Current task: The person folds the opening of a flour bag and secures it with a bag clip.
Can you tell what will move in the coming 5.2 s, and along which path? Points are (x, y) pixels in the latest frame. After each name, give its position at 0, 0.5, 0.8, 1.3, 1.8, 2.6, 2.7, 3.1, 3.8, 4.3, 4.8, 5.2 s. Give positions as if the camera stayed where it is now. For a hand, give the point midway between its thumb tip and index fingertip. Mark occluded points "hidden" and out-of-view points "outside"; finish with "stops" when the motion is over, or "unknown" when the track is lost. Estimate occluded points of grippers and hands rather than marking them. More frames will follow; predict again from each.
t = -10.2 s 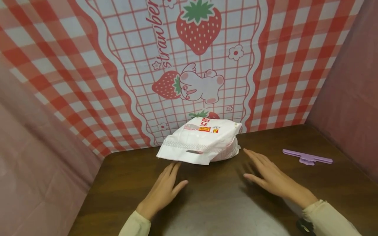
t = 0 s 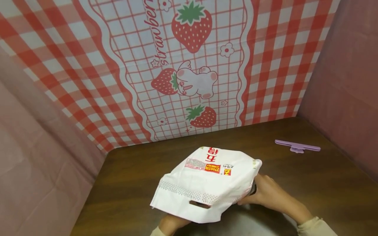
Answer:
right hand: (243, 187) (245, 191) (247, 188) (260, 172) (257, 178) (229, 199) (227, 199) (225, 198) (225, 196) (226, 187) (229, 182) (232, 176)

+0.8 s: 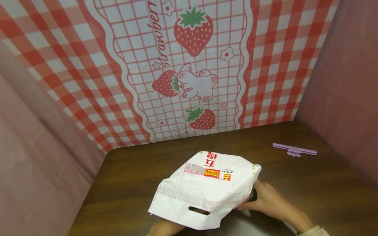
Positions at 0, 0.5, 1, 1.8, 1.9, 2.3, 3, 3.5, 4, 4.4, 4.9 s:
white flour bag with red print: (206, 189) (206, 188) (206, 188) (205, 186) (205, 186) (204, 185) (202, 183) (202, 181) (205, 180) stops
right hand: (244, 189) (258, 173) (254, 178) (227, 199) (225, 199) (223, 198) (223, 196) (224, 187) (227, 182) (230, 176) (233, 170)

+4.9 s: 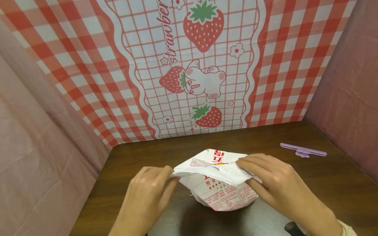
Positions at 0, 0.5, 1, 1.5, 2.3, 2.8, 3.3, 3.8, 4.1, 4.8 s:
white flour bag with red print: (216, 179) (216, 179) (216, 179) (217, 171) (220, 167) (223, 165) (222, 166) (223, 167) (224, 166) (230, 171)
left hand: (180, 179) (173, 175) (167, 173) (167, 162) (169, 151) (171, 147) (171, 147) (170, 147) (166, 143) (241, 142)
right hand: (245, 170) (247, 165) (247, 161) (250, 153) (256, 144) unknown

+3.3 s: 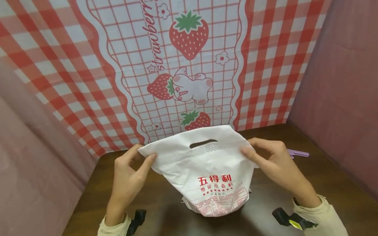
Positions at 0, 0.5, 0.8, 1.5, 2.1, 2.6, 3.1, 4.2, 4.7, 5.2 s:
white flour bag with red print: (209, 170) (210, 172) (211, 171) (216, 176) (217, 176) (215, 177) (212, 176) (210, 177) stops
left hand: (159, 154) (158, 154) (153, 150) (226, 146) (219, 147) (212, 147) (209, 146) (205, 144) (204, 146) (204, 152)
right hand: (245, 151) (242, 159) (244, 158) (244, 158) (246, 159) (247, 160) (247, 158) (252, 159) (255, 163) (253, 165)

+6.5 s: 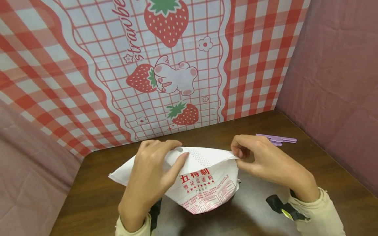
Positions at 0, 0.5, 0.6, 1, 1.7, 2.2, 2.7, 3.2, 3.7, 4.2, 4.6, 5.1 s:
left hand: (188, 150) (187, 153) (187, 153) (188, 153) (188, 154) (190, 155) (188, 159) (186, 159) (184, 155) (183, 154) (182, 155) (185, 158)
right hand: (240, 158) (239, 160) (239, 160) (239, 161) (242, 163) (225, 154) (222, 159) (226, 160) (232, 159) (228, 160) (224, 160) (217, 159)

